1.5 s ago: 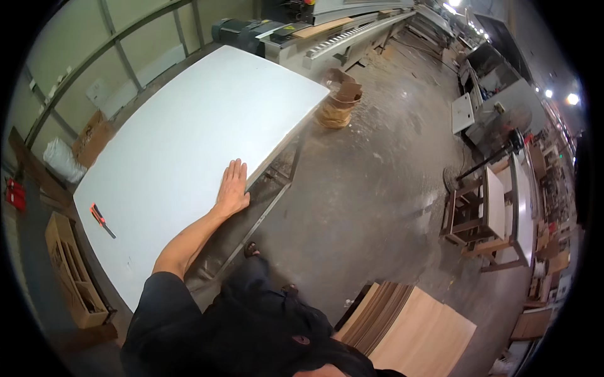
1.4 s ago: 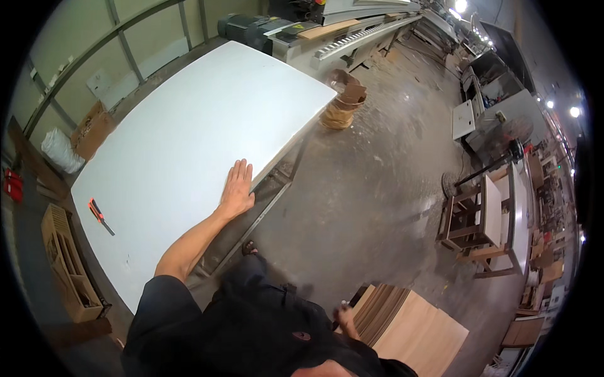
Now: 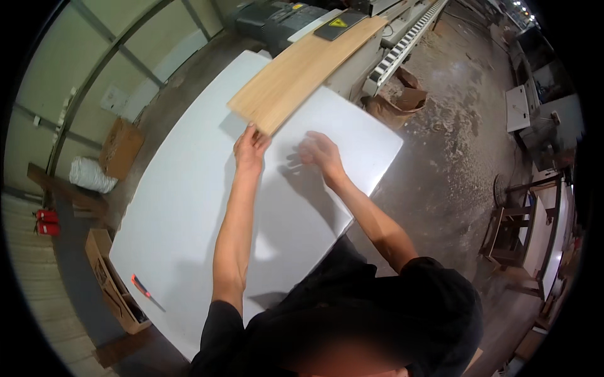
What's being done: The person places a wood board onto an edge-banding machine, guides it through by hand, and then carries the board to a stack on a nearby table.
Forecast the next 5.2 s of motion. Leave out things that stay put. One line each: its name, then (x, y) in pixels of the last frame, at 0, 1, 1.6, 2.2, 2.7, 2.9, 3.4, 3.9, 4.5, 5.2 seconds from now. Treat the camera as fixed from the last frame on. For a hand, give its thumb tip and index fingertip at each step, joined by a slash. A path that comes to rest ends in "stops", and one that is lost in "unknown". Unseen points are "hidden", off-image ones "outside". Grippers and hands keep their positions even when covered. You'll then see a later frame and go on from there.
light wood board: (300, 74) (253, 213) (242, 222) (249, 210) (252, 207) (253, 206) (254, 205) (253, 206) (253, 203) (277, 189)
light wood board: hidden hidden hidden (431, 11) (431, 11) (431, 11) (431, 11) (431, 11) (431, 11) (350, 40)
left hand: (252, 125)/(256, 126) (195, 284)/(199, 284) (204, 276)/(185, 276) (197, 278)/(183, 276) (196, 275)/(183, 272) (196, 275)/(183, 271) (198, 274)/(185, 271) (196, 278)/(184, 274) (195, 279)/(181, 276) (246, 159)/(234, 160)
right hand: (307, 141)/(307, 136) (300, 209)/(305, 212) (335, 138)/(339, 123) (337, 133)/(341, 124) (335, 134)/(340, 126) (335, 135)/(340, 125) (340, 133)/(345, 123) (337, 134)/(341, 123) (334, 136)/(340, 123) (332, 77)/(336, 60)

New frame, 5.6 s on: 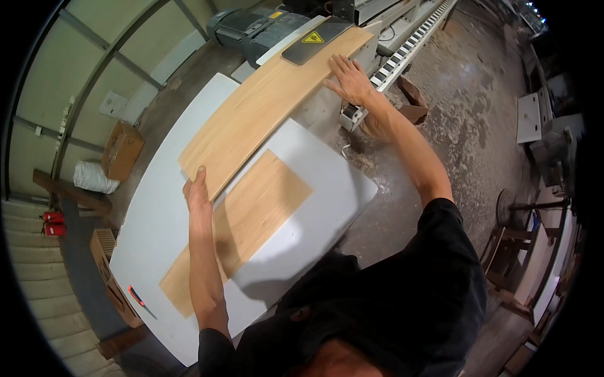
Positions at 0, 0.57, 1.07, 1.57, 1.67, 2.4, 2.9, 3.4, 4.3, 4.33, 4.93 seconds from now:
light wood board: (264, 104) (226, 177) (216, 251) (224, 246) (224, 243) (233, 225) (231, 231) (229, 229) (243, 224) stops
light wood board: hidden hidden hidden (514, 298) (514, 298) (514, 298) (514, 298) (514, 298) (242, 118) (246, 114) (222, 96)
left hand: (203, 168)/(201, 167) (173, 258)/(174, 254) (167, 300)/(163, 300) (193, 305)/(177, 298) (184, 303)/(181, 295) (191, 295)/(188, 299) (192, 304)/(184, 302) (191, 308)/(181, 301) (202, 237)/(194, 227) (205, 229)/(197, 219) (222, 151)/(221, 152)
right hand: (325, 83)/(332, 60) (306, 80)/(311, 77) (296, 175)/(296, 165) (308, 194)/(305, 174) (309, 191)/(308, 171) (317, 178)/(317, 169) (316, 176)/(315, 170) (321, 176)/(319, 170) (329, 101)/(313, 80) (333, 100)/(317, 79) (354, 72)/(340, 53)

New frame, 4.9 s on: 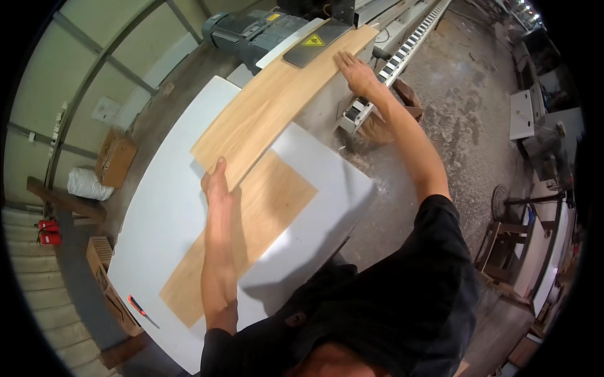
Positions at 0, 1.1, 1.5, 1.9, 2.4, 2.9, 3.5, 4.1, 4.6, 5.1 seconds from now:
light wood board: (274, 99) (218, 259) (217, 263) (225, 255) (226, 251) (226, 251) (232, 245) (236, 231) (244, 231) (244, 231)
light wood board: hidden hidden hidden (429, 19) (429, 19) (429, 19) (429, 19) (429, 19) (317, 68) (286, 79)
left hand: (222, 157)/(219, 158) (178, 312)/(170, 315) (200, 318)/(184, 311) (197, 315)/(182, 310) (193, 312)/(187, 313) (195, 317)/(183, 310) (194, 320)/(182, 313) (172, 305)/(165, 298) (212, 207)/(206, 199) (241, 141)/(244, 144)
right hand: (350, 74)/(336, 55) (303, 171)/(307, 163) (310, 189)/(312, 165) (317, 189)/(310, 164) (309, 188)/(311, 171) (316, 184)/(313, 167) (317, 185)/(315, 171) (319, 104)/(324, 81) (334, 73)/(342, 56) (345, 56)/(353, 41)

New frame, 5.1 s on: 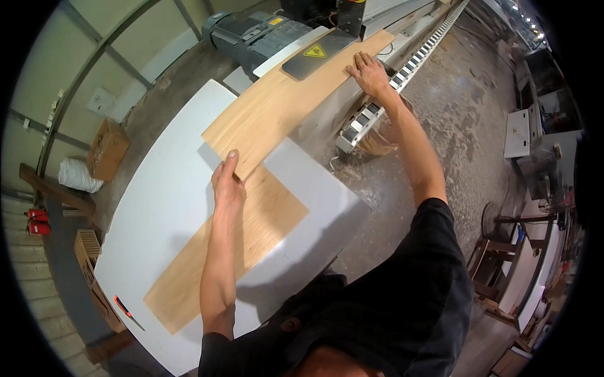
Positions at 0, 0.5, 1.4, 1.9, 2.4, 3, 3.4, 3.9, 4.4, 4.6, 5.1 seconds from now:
light wood board: (286, 101) (246, 135) (171, 338) (195, 347) (175, 358) outside outside outside outside outside outside
left hand: (234, 153)/(237, 155) (203, 201)/(197, 195) (168, 310)/(164, 308) (176, 330)/(168, 316) (181, 343)/(156, 329) (204, 358)/(185, 351) outside outside outside outside outside
right hand: (348, 69)/(358, 54) (353, 58)/(364, 55) (313, 206)/(324, 207) (382, 239)/(379, 222) (354, 218)/(335, 190) (273, 214)/(270, 195) (160, 277)/(165, 263) (146, 360)/(149, 346) outside outside outside

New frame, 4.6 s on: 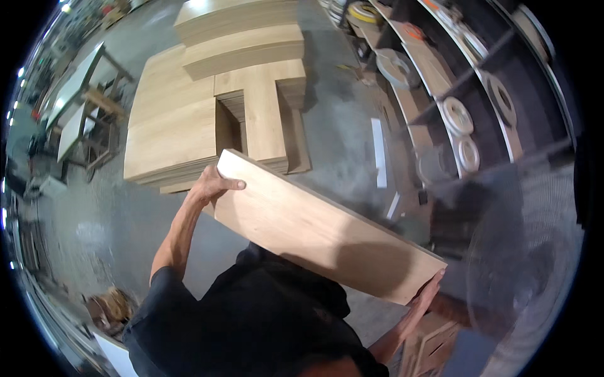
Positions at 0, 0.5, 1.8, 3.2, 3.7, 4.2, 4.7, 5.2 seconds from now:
light wood board: (323, 231) (330, 169) (284, 56) (242, 56) (259, 68) (251, 81) (241, 88) (241, 91)
left hand: (245, 186)/(240, 168) (258, 152)/(248, 150) (232, 67)/(222, 79) (200, 64)/(203, 75) (198, 74)/(201, 81) (188, 79)/(190, 86) stops
right hand: (441, 271)/(432, 269) (454, 163)/(444, 170) (348, 31)/(350, 42) (304, 33)/(308, 47) (306, 47)/(307, 57) (294, 41)/(299, 51) (293, 42)/(292, 48) (293, 46)/(293, 55)

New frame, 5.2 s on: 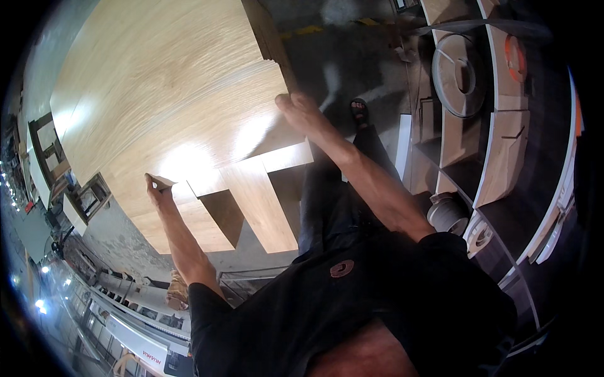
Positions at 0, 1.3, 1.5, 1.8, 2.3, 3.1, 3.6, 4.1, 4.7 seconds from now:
light wood board: (219, 134) (199, 127) (217, 101) (190, 97) (190, 97) (190, 97) (190, 97) hidden hidden
light wood board: hidden hidden hidden hidden hidden (223, 356) (223, 356) (226, 353) (231, 365)
left hand: (145, 175)/(153, 172) (304, 106)/(289, 115) (320, 146)/(313, 138) (345, 238)/(346, 238) (361, 263)/(360, 261) (317, 292)/(317, 288) (268, 335)/(267, 331) (243, 342)/(244, 338) (262, 346)/(265, 343)
right hand: (280, 98)/(284, 108) (291, 73)/(292, 73) (290, 58)/(292, 58) (373, 111)/(377, 115) (369, 185)/(371, 181) (302, 245)/(305, 241) (236, 293)/(236, 289) (230, 311)/(228, 306) (236, 342)/(236, 340)

